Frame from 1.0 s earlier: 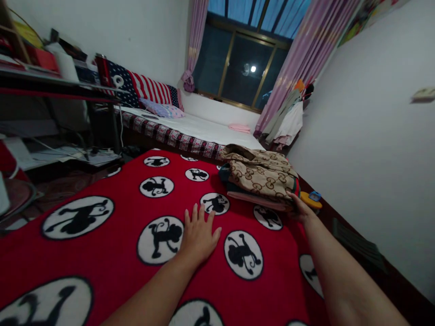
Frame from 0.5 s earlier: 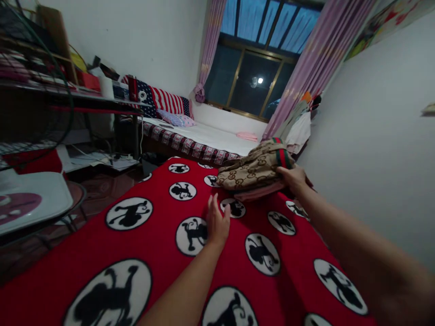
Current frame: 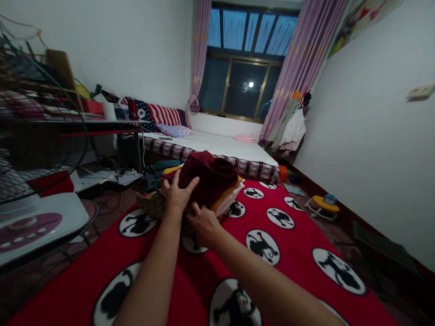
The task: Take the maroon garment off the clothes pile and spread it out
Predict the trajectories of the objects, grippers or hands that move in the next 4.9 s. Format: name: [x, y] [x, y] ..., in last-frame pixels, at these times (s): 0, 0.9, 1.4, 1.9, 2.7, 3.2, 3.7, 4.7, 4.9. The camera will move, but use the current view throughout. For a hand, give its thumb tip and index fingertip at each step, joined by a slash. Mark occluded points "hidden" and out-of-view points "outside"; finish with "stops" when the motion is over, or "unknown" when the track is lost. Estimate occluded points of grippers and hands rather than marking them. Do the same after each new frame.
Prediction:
stack of folded clothes: [190, 188] [196, 195] [191, 192] [188, 190] [174, 199] stops
maroon garment: [209, 178] [200, 179] [196, 175] [200, 175] [215, 193] [215, 206] [212, 202] [218, 239] [222, 262]
left hand: [195, 184]/[178, 173] [187, 199]/[181, 189] [190, 194]/[182, 189] [192, 193]/[188, 190] [243, 252]/[243, 249] [250, 277]/[254, 275] [215, 235]/[208, 223] [265, 311]/[280, 297] outside
right hand: [197, 231]/[189, 218] [223, 209]/[231, 202] [213, 189]/[215, 179] unknown

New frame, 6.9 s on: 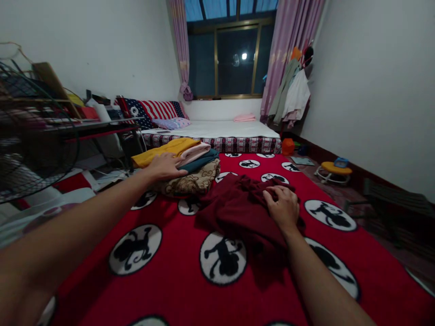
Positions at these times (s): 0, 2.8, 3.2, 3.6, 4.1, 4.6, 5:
stack of folded clothes: [182, 166] [167, 170] stops
maroon garment: [248, 215] [234, 221] [210, 244] [223, 251] [229, 262] [239, 210] [239, 207]
left hand: [189, 173]/[183, 161] [224, 242]/[246, 229] unknown
right hand: [265, 191]/[267, 189] [332, 176]/[317, 165] [300, 173]/[290, 168] [255, 227]/[254, 211] [279, 228]/[269, 225] [258, 197]/[261, 180] [262, 229]/[253, 221]

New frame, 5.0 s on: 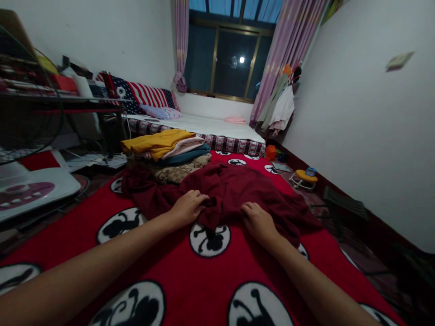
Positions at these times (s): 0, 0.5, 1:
maroon garment: [228, 197] [236, 205] [235, 207]
left hand: [206, 209]/[212, 202] [211, 193]/[217, 193] [189, 181]/[202, 179]
right hand: [245, 217]/[238, 210] [218, 208]/[214, 204] [219, 207]/[215, 203]

